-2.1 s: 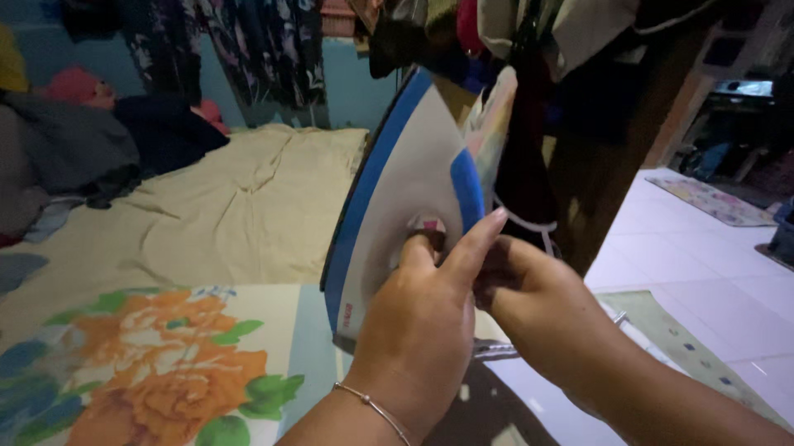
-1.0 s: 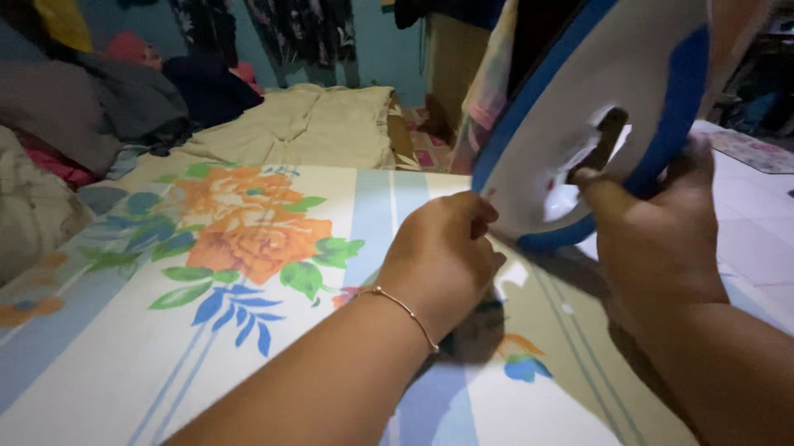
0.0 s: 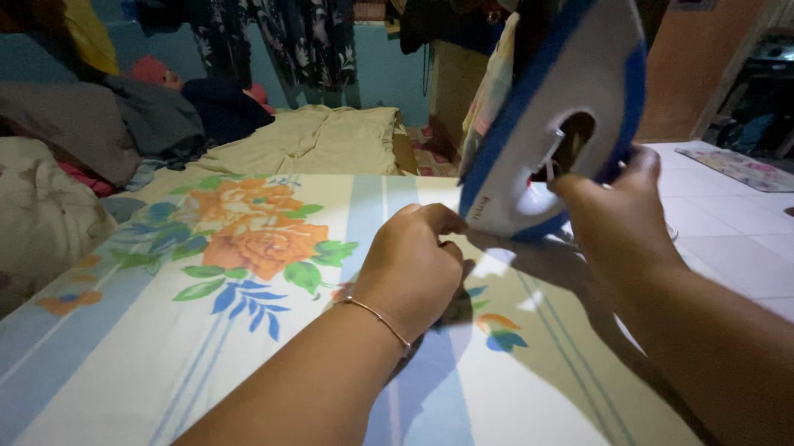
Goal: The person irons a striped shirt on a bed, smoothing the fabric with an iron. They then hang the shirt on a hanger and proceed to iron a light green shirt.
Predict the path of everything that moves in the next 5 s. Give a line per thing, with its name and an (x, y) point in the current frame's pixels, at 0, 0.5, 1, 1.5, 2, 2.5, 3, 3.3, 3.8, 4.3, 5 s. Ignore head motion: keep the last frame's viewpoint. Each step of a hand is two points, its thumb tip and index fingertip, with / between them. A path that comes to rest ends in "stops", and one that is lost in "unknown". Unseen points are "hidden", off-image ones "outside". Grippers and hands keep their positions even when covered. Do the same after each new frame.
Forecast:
blue and white iron: (552, 130) (550, 144) (584, 130) (550, 126) stops
left hand: (452, 242)/(462, 225) (434, 247)/(430, 225) (485, 278)/(433, 224) (477, 274)/(436, 238) (196, 220)/(200, 188) outside outside outside outside outside outside
right hand: (559, 187)/(602, 160) (557, 192)/(589, 161) (585, 195)/(616, 173) (580, 209)/(632, 187) (236, 225)/(239, 184) outside outside outside outside unknown

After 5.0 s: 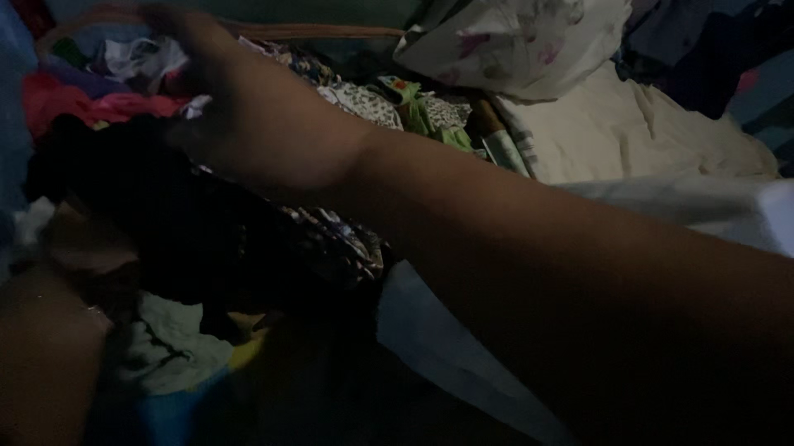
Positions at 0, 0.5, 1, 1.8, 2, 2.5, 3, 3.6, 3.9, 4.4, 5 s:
light green shirt: (171, 347) (165, 349) (75, 207) outside hidden outside outside outside outside outside outside
left hand: (275, 213)/(252, 206) (291, 216)/(269, 211) (305, 218)/(282, 214) (454, 209)/(433, 196) unknown
right hand: (167, 129)/(137, 0) (153, 157)/(121, 21) (156, 145)/(125, 2) outside outside outside outside outside outside outside outside

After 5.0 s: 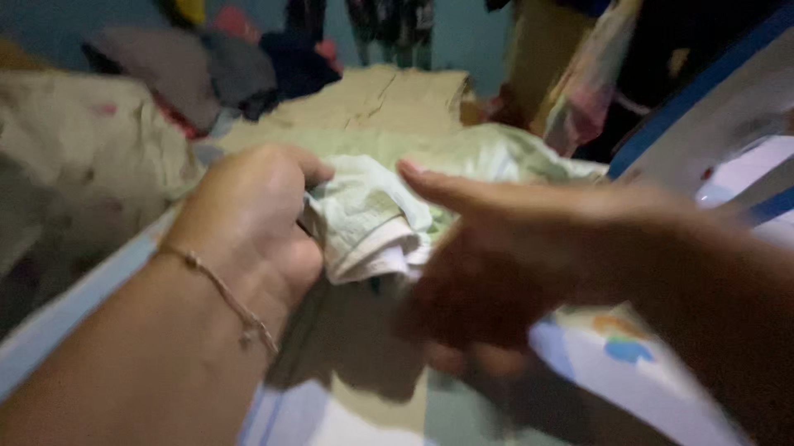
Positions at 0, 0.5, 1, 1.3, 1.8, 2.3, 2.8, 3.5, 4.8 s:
blue and white iron: (720, 130) (720, 130) (720, 130) (720, 130) (720, 130) (720, 130) (720, 130) (720, 130) (583, 198)
light green shirt: (409, 198) (409, 123) (404, 207) (424, 227) (424, 242) (421, 244) (416, 236) (467, 249) (467, 249)
left hand: (326, 161)/(339, 171) (225, 74)/(273, 88) (200, 141)/(222, 159) (216, 224)/(206, 199) (281, 163)/(251, 186) (264, 171)/(254, 162) (232, 229)/(221, 199) (444, 197)/(464, 173) (291, 136)/(274, 135)
right hand: (426, 178)/(427, 276) (556, 86)/(543, 108) (582, 189)/(587, 194) (630, 224)/(650, 187) (641, 228)/(636, 212) (638, 248)/(621, 238) (666, 300)/(655, 259) (640, 276)/(628, 253) (583, 152)/(564, 135)

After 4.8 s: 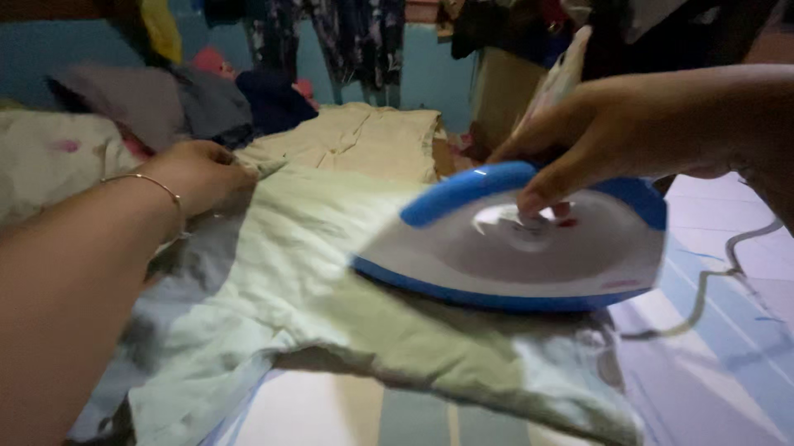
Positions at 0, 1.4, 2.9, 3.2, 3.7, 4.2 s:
blue and white iron: (521, 242) (449, 214) (355, 219) (341, 237) (327, 240) (457, 233)
light green shirt: (335, 273) (338, 288) (306, 298) (292, 324) (304, 317) (318, 293)
left hand: (249, 177)/(232, 176) (180, 247)/(152, 247) (154, 245)/(164, 218) (147, 272)/(142, 242) (136, 274)/(119, 264) (173, 288)/(141, 268)
right hand: (519, 197)/(505, 180) (402, 185)/(430, 177) (302, 191)/(340, 179) (290, 213)/(308, 187) (273, 217)/(302, 192) (403, 202)/(431, 194)

